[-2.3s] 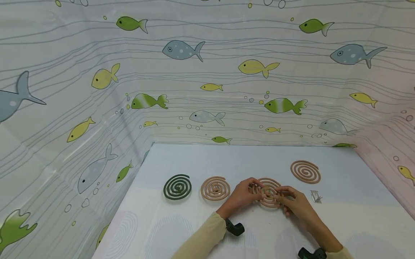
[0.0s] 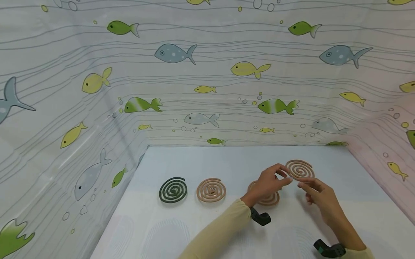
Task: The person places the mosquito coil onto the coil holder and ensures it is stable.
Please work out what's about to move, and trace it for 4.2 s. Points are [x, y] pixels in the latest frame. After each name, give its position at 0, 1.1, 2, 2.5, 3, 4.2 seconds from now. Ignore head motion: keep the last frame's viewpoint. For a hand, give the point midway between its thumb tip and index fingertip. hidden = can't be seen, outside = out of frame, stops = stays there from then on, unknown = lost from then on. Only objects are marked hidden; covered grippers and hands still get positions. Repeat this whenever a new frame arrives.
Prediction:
left hand: [289, 178] [300, 174] [295, 174] [295, 174] [294, 174] [295, 169]
right hand: [297, 182] [312, 171] stops

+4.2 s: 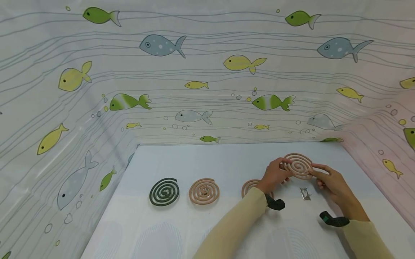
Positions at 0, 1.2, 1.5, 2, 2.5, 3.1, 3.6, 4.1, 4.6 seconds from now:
tan spiral mosquito coil: [298, 166] [301, 170] [303, 173] [306, 177] [307, 181] [309, 186] [310, 192] stops
left hand: [291, 169] [296, 175] [297, 178] [300, 183] [302, 188] [304, 194] [305, 199] stops
right hand: [308, 168] [311, 173] [313, 175] [316, 180] [317, 184] [317, 188] [317, 192] stops

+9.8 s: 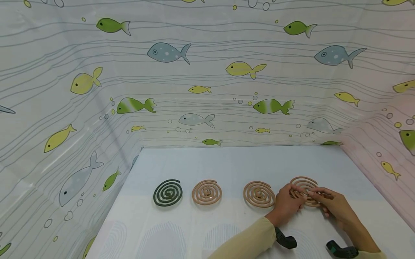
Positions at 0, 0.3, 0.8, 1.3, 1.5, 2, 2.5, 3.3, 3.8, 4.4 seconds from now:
right hand: [306, 192] [306, 193] [307, 194] [309, 193] [310, 194] [312, 194] [315, 194] [312, 193] stops

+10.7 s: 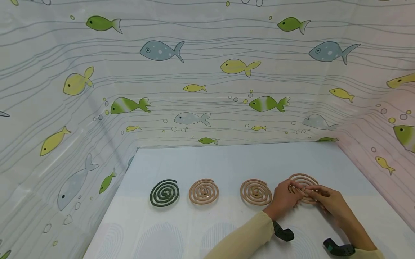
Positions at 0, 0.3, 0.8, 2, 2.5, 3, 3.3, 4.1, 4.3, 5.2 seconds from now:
left hand: [300, 192] [300, 193] [300, 193] [300, 195] [298, 194] [291, 189] [280, 184] [217, 168] [205, 168] [181, 182]
right hand: [303, 190] [303, 190] [303, 190] [308, 190] [314, 190] [320, 188] [321, 187] [315, 177] [311, 176] [290, 178]

